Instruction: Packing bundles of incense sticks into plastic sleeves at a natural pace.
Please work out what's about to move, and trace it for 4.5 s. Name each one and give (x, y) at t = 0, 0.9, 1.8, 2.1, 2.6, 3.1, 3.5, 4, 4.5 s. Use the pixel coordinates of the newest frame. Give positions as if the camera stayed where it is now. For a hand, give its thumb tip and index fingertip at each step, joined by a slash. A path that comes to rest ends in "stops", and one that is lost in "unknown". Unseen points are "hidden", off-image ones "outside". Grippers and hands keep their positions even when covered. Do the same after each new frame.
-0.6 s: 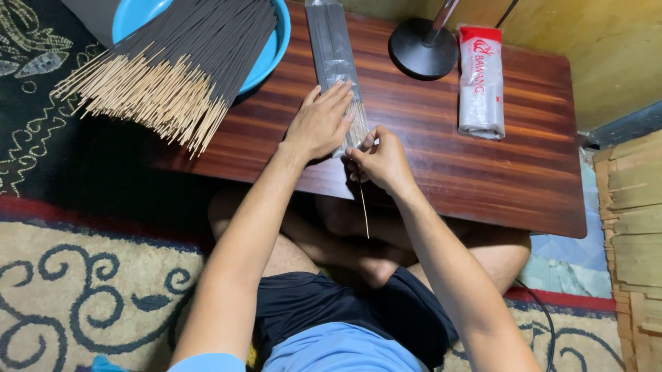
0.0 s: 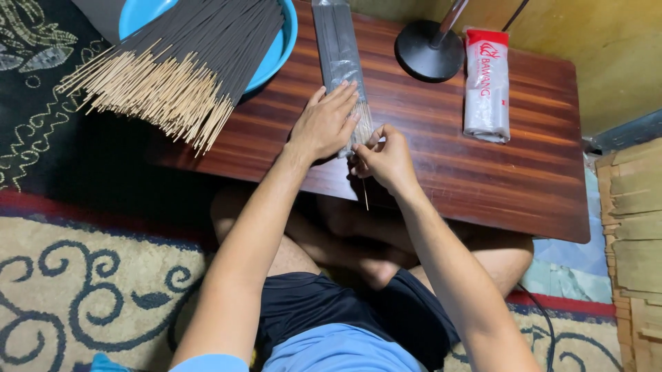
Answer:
right hand: (357, 146)/(368, 145) (362, 160)/(369, 152) (358, 149)/(363, 136) (354, 148)/(364, 134) (359, 152)/(370, 133) (357, 153)/(368, 133) (350, 152)/(367, 132) (347, 153)/(364, 128) (373, 149)/(376, 138)

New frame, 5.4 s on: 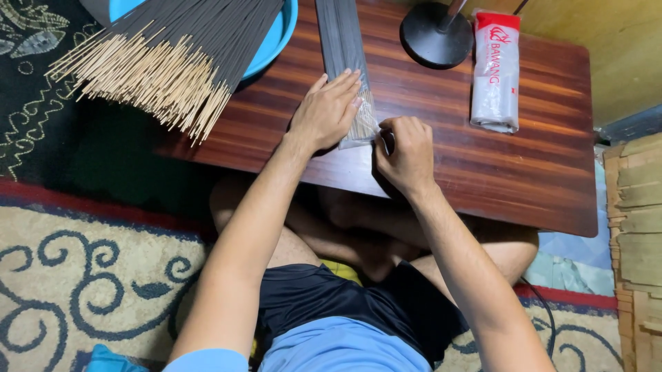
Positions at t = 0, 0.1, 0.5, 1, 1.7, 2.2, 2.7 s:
left hand: (360, 100)/(359, 84) (360, 101)/(359, 84) (359, 100)/(359, 84) (359, 101)/(358, 84) (360, 102)/(360, 83) (351, 95)/(354, 79) (243, 55)/(247, 49)
right hand: (381, 141)/(382, 126) (381, 141)/(382, 125) (376, 142)/(382, 124) (366, 141)/(381, 122) (357, 141)/(373, 121) (358, 150)/(367, 130) (367, 151)/(373, 129)

